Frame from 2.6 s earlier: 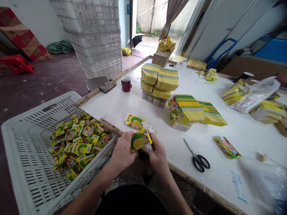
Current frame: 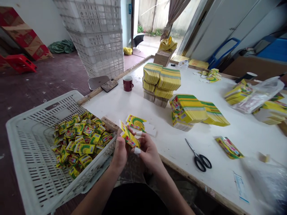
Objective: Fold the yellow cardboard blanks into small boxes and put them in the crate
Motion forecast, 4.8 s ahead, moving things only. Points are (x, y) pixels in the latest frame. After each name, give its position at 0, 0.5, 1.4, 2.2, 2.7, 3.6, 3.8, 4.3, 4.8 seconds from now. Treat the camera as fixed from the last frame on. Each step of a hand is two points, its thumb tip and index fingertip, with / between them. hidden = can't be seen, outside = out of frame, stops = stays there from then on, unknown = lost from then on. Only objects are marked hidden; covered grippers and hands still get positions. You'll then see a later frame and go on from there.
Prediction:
yellow cardboard box blank: (130, 137) (134, 140) (141, 143) (141, 143) (141, 143) (141, 143) (141, 141) (141, 144) (141, 144)
left hand: (119, 136)/(129, 130) (137, 149)/(129, 123) (146, 150)/(137, 132) (147, 151)/(136, 132) (147, 149)/(136, 132) (146, 148)/(137, 134) (143, 148)/(140, 135) (143, 148)/(139, 135) (142, 152)/(138, 133)
right hand: (131, 150)/(135, 136) (148, 142)/(140, 140) (151, 138)/(152, 133) (151, 143)/(145, 137) (147, 145)/(143, 137) (146, 143)/(140, 135) (139, 150)/(140, 132) (146, 146)/(141, 135) (144, 152)/(138, 147)

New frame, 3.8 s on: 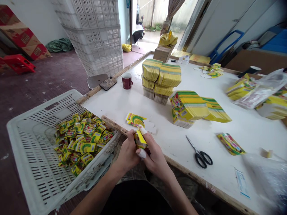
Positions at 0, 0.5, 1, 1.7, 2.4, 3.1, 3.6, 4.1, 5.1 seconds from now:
yellow cardboard box blank: (140, 139) (140, 142) (140, 142) (140, 142) (140, 141) (141, 140) (142, 140) (95, 129) hidden
yellow cardboard box blank: (137, 121) (137, 121) (137, 121) (137, 121) (137, 121) (137, 121) (137, 121) (137, 121) (133, 128)
left hand: (143, 146)/(139, 133) (143, 147)/(138, 134) (142, 150)/(137, 132) (141, 150)/(137, 133) (140, 148)/(136, 132) (145, 147)/(138, 135) (145, 147)/(140, 135) (94, 135)/(102, 123) (124, 127)/(126, 124)
right hand: (138, 148)/(139, 130) (146, 144)/(140, 133) (143, 150)/(137, 145) (143, 151)/(139, 146) (144, 148)/(137, 146) (146, 146)/(143, 139) (147, 147)/(146, 137) (146, 135)/(149, 125) (147, 134)/(144, 129)

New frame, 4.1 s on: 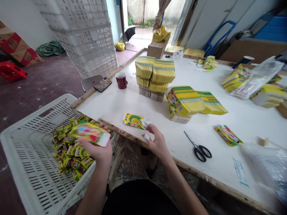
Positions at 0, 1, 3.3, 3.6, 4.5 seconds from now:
yellow cardboard box blank: (135, 121) (130, 128) (125, 136) (133, 133) (127, 139)
left hand: (89, 140)/(97, 126) (121, 128)/(123, 125) unknown
right hand: (144, 134)/(146, 124) (145, 133)/(142, 129) (130, 147)/(132, 140) (147, 136)/(143, 135) (142, 148)/(148, 136)

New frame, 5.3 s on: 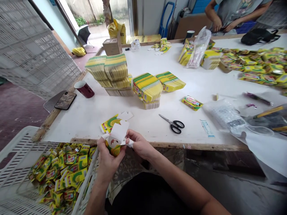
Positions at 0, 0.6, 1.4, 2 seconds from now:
yellow cardboard box blank: (114, 143) (122, 145) (115, 147) (118, 148)
left hand: (124, 146)/(109, 135) (127, 148)/(118, 137) (120, 150)/(112, 139) (119, 153)/(116, 141)
right hand: (124, 142)/(125, 139) (125, 137)/(118, 137) (122, 150)/(116, 136) (123, 154)/(120, 150)

